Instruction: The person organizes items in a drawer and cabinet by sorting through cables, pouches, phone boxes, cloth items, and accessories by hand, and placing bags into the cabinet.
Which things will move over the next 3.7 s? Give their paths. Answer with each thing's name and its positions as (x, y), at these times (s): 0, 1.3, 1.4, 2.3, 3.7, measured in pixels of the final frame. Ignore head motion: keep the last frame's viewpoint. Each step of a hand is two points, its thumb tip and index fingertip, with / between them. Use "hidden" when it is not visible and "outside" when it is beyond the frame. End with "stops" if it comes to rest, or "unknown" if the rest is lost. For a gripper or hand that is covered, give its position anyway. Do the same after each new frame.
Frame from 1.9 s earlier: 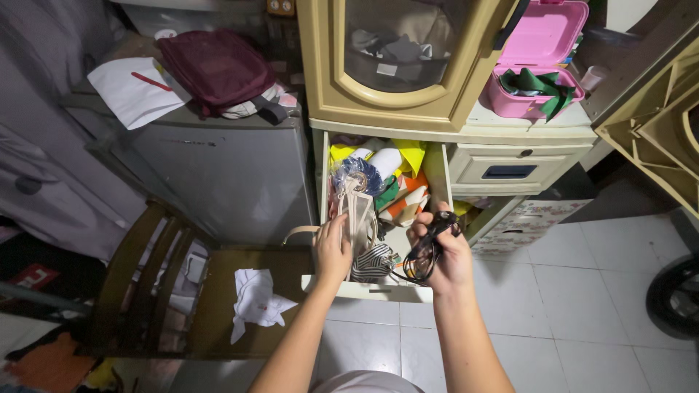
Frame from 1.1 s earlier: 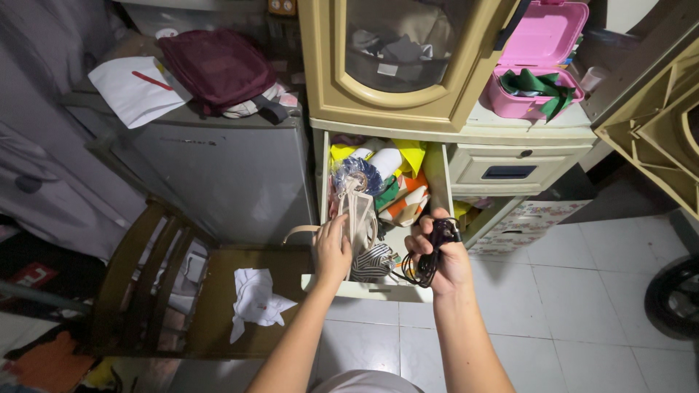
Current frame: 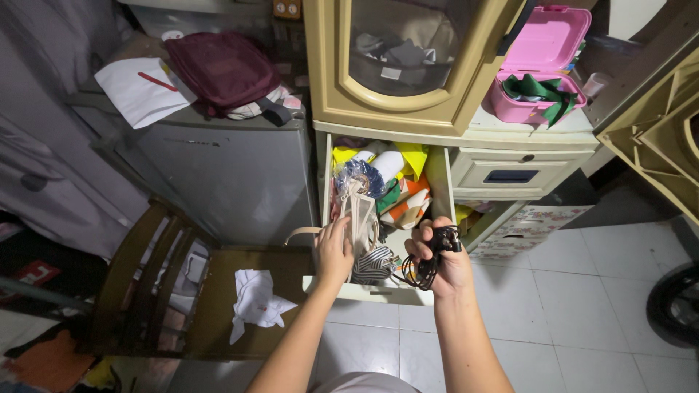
coiled black cable: (429, 258) (377, 248) (376, 250) (370, 231) hidden
beige mesh zipper pouch: (362, 224) (356, 224) (355, 225) (360, 234) (324, 215)
left hand: (345, 241)/(347, 218) (364, 243)/(350, 216) (365, 240)/(348, 215) (352, 251)/(348, 212) (321, 238)/(309, 207)
right hand: (444, 245)/(440, 225) (381, 229)/(375, 216) (379, 229)/(375, 214) (375, 231)/(370, 206) (386, 239)/(375, 229)

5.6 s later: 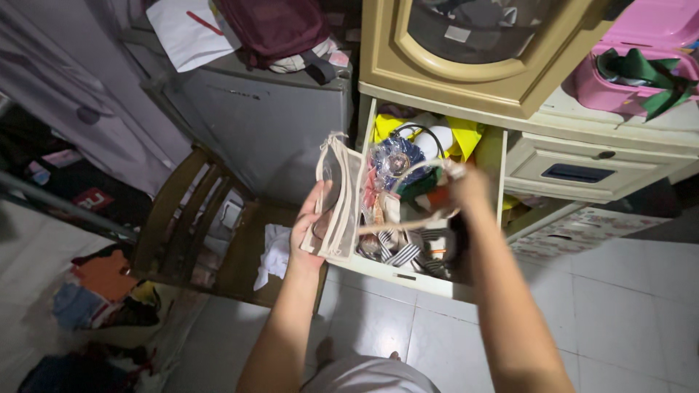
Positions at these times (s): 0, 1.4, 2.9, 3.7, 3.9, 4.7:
beige mesh zipper pouch: (336, 200) (339, 196) (343, 211) (356, 220) (361, 215) (374, 224)
white Galaxy phone box: hidden hidden (384, 158) (382, 153) (401, 131) (437, 167)
blue flower accessory in clear plastic: (395, 160) (395, 160) (397, 200) (414, 220) (418, 225) (418, 225)
black and white striped bow: (398, 248) (416, 217) (409, 249) hidden hidden hidden
thin black headband: (421, 133) (510, 182) (433, 165) (433, 165) hidden hidden
beige headband: (413, 196) (407, 177) (400, 226) (428, 226) stops
left hand: (317, 217)/(322, 183) (319, 214)/(325, 180) (326, 226)/(332, 193) (338, 231)/(342, 204) (340, 229)/(340, 203) (379, 208)/(373, 185)
right hand: (438, 191)/(443, 180) (577, 98)/(563, 111) (419, 216)/(415, 211) (385, 178)/(385, 162) (419, 160)/(417, 146) (481, 186)/(503, 165)

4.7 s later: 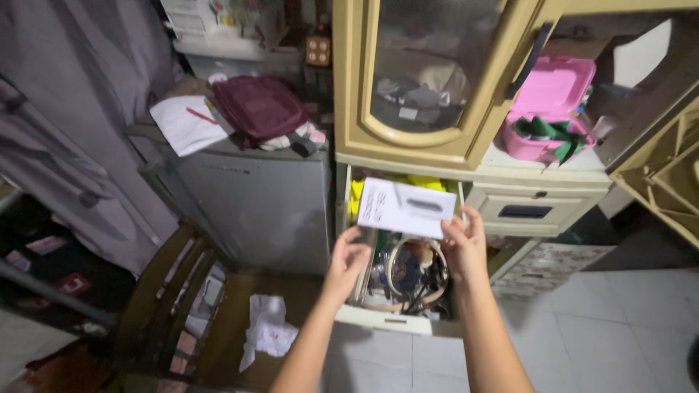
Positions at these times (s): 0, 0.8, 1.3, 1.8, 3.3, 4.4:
white Galaxy phone box: (406, 209) (369, 181) (372, 78) outside (405, 51) (395, 268)
white and red paper shopping bag: hidden outside outside outside outside (416, 209)
left hand: (364, 252)/(357, 234) (347, 193)/(345, 178) (342, 108)/(328, 94) outside (334, 82)/(321, 55) (355, 246)/(356, 235)
right hand: (446, 226)/(460, 208) (422, 170)/(436, 135) outside outside outside (425, 296)/(416, 269)

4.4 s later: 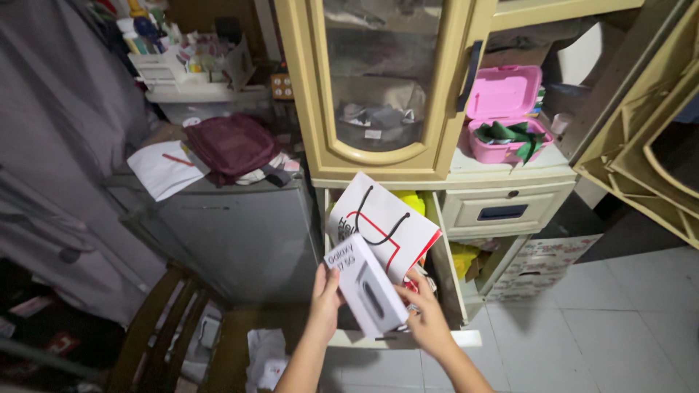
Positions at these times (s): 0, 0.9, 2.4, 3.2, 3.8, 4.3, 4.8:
white Galaxy phone box: (367, 286) (406, 196) (393, 246) (368, 241) (380, 278) (374, 283) hidden
white and red paper shopping bag: (388, 224) (378, 262) (375, 274) (395, 266) (386, 274) (393, 276) (385, 271)
left hand: (334, 269)/(335, 257) (376, 210)/(367, 214) (352, 282)/(318, 235) (370, 302)/(335, 245) (362, 299)/(331, 241) (341, 273)/(325, 230) (360, 238)/(356, 218)
right hand: (408, 312)/(395, 285) (436, 206)/(417, 204) (431, 275)/(439, 265) (395, 266)/(394, 249) (397, 269)/(389, 267) (434, 304)/(443, 270) (417, 321)/(427, 274)

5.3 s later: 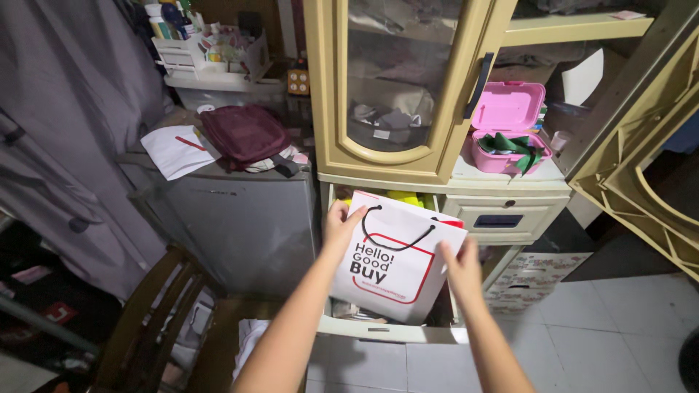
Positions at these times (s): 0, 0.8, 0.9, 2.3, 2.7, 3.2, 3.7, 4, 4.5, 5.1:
white and red paper shopping bag: (395, 260) (396, 231) (397, 215) outside outside outside outside outside outside outside
left hand: (363, 211)/(351, 214) (383, 243)/(355, 188) (377, 223)/(331, 172) outside outside outside outside outside outside outside
right hand: (446, 246)/(460, 235) (441, 202)/(435, 193) (453, 191)/(447, 180) outside outside outside outside outside outside outside

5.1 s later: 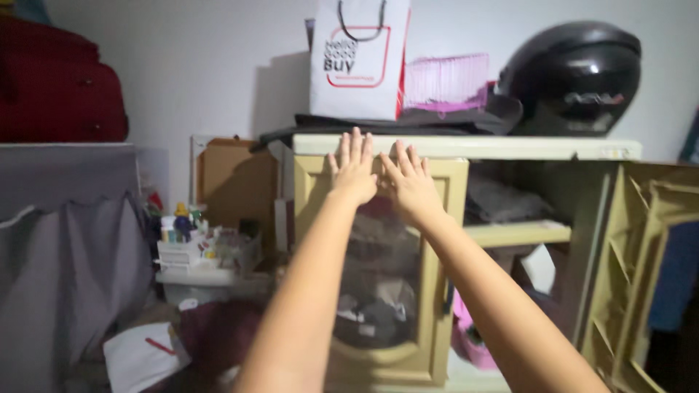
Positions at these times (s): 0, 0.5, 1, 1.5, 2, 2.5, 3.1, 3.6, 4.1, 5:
pink ribbon bow: hidden hidden outside outside outside outside outside outside (467, 357) (510, 316)
left hand: (376, 176)/(369, 134) (363, 389)/(369, 347) outside outside outside outside outside outside outside outside
right hand: (384, 183)/(385, 151) (401, 376)/(392, 333) outside outside outside outside outside outside (480, 374)/(473, 361) (499, 322)/(504, 319)

